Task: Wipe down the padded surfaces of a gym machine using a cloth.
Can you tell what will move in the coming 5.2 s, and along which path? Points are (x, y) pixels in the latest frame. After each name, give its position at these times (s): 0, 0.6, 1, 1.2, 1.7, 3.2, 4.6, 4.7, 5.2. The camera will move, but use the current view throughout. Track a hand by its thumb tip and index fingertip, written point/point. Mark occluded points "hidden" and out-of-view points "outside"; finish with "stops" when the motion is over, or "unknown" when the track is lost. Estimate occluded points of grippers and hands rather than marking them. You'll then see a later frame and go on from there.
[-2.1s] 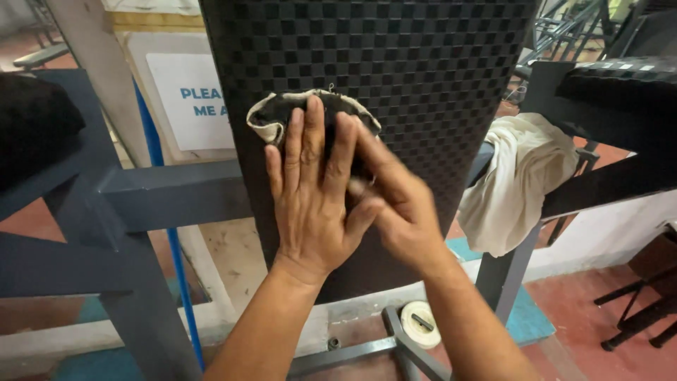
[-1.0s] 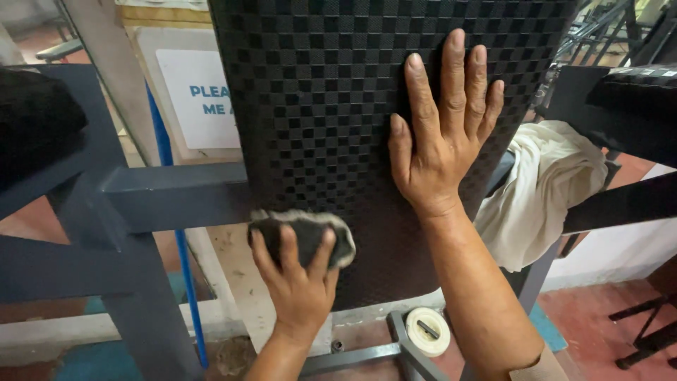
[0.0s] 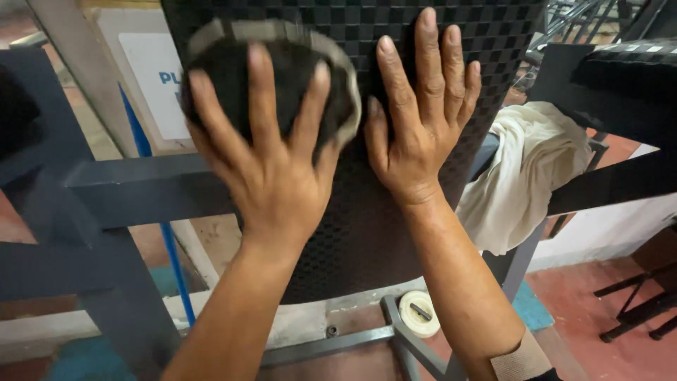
round black cleaning cloth with white trim: (272, 93) (290, 80) (327, 190) (314, 116) (311, 248) (368, 231) (429, 253) (440, 205) (435, 249)
left hand: (340, 134)/(324, 74) (343, 126)/(349, 64) (356, 213)/(367, 177) (363, 163)/(370, 104) (340, 272)/(343, 240) (400, 268)/(398, 229) (464, 198)/(484, 163) (471, 196)/(494, 159) (449, 275)/(468, 243)
right hand: (376, 94)/(387, 44) (410, 110)/(415, 57) (422, 110)/(424, 57) (431, 109)/(434, 55) (448, 114)/(451, 58) (357, 300)/(372, 266) (402, 292)/(427, 252) (413, 251)/(443, 202) (421, 294)/(454, 249)

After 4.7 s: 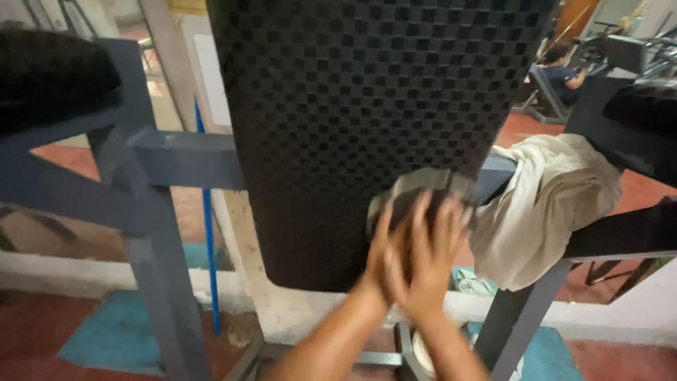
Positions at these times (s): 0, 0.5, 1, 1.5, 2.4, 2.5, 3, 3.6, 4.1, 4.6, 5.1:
round black cleaning cloth with white trim: (421, 208) (414, 253) (424, 228) (426, 226) (417, 129) (427, 111) outside outside outside (371, 162) (381, 247)
left hand: (457, 207)/(478, 170) (431, 286)/(452, 254) (369, 245)/(383, 216) (368, 184)/(357, 136) (360, 188)/(356, 152) (359, 188)/(357, 152) (354, 185)/(356, 150) (368, 208)/(357, 156) (356, 211)/(343, 157) (356, 226)/(322, 165) (367, 240)/(350, 173)
right hand: (389, 249)/(421, 204) (388, 291)/(427, 252) (384, 243)/(443, 212) (398, 240)/(429, 209) (364, 166)/(376, 114) (377, 151)/(390, 99) (401, 12)/outside (307, 36)/outside (274, 44)/outside unknown

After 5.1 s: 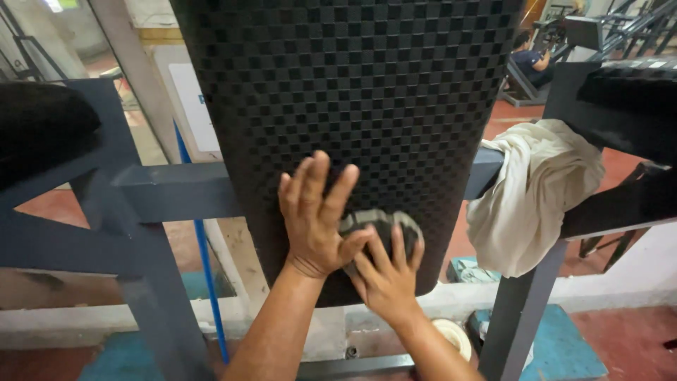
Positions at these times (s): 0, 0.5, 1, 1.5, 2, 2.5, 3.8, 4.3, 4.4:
round black cleaning cloth with white trim: (381, 239) (453, 169) (418, 263) (320, 270) (393, 270) (449, 258) (397, 296) (415, 289) (410, 291)
left hand: (369, 232)/(346, 171) (375, 257)/(363, 210) (368, 271)/(357, 233) (313, 287)/(294, 252) (343, 274)/(299, 248) (401, 253)/(399, 226) (387, 286)/(398, 258) (373, 305)/(386, 282) (377, 307)/(387, 283)
right hand: (351, 266)/(350, 240) (405, 204)/(423, 168) (388, 278)/(405, 252) (295, 298)/(289, 270) (380, 284)/(368, 269) (447, 262)/(443, 245) (418, 285)/(394, 266) (441, 278)/(419, 259) (434, 277)/(415, 258)

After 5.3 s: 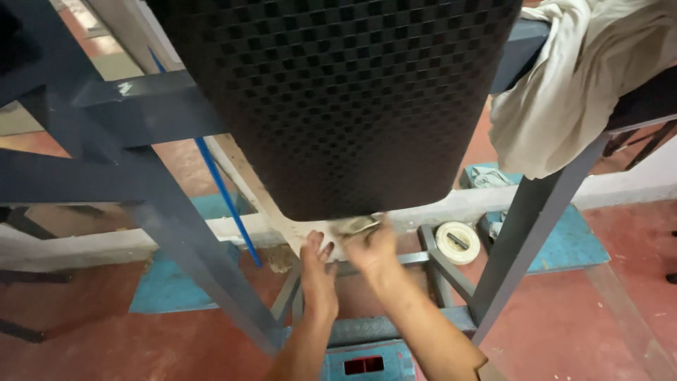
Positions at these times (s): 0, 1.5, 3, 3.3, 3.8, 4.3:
round black cleaning cloth with white trim: (358, 225) (343, 262) (311, 234) (309, 240) (312, 241) (288, 243)
left hand: (302, 245)/(314, 232) (323, 251)/(331, 242) (252, 223)/(289, 195) (248, 233)/(279, 205) (262, 222)/(284, 201) (252, 217)/(265, 203)
right hand: (384, 207)/(357, 193) (377, 242)/(357, 252) (321, 185)/(322, 158) stops

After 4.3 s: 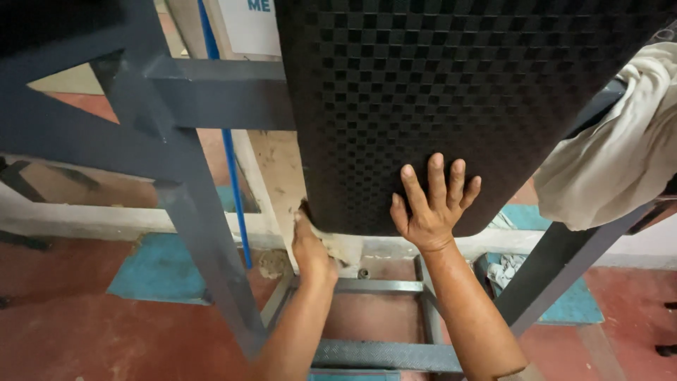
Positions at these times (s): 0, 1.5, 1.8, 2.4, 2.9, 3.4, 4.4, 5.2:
round black cleaning cloth with white trim: (333, 243) (346, 56) (357, 112) (414, 27) (376, 90) (382, 78) outside outside
left hand: (301, 210)/(314, 198) (405, 111)/(430, 54) (412, 140)/(432, 86) (456, 58)/(516, 1) (426, 122)/(461, 66) (343, 109)/(331, 16) outside outside
right hand: (395, 191)/(405, 163) (398, 191)/(407, 165) (398, 191)/(408, 164) (402, 190)/(408, 164) (435, 176)/(466, 133) (335, 143)/(353, 67) outside outside

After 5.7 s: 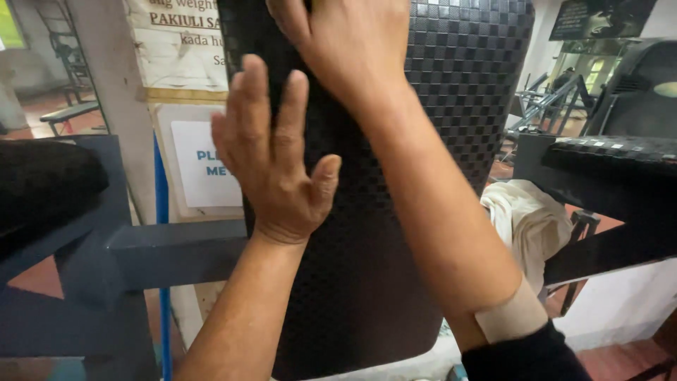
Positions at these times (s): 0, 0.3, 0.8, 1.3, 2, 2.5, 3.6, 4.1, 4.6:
round black cleaning cloth with white trim: (312, 35) (304, 49) (357, 150) (301, 73) (265, 127) (213, 24) (245, 44) (307, 73) hidden
left hand: (329, 160)/(286, 77) (330, 172)/(289, 79) (337, 184)/(302, 79) (275, 163)/(242, 70) (346, 151)/(279, 79) (252, 48)/outside (289, 84)/(258, 22) (364, 120)/(370, 63) unknown

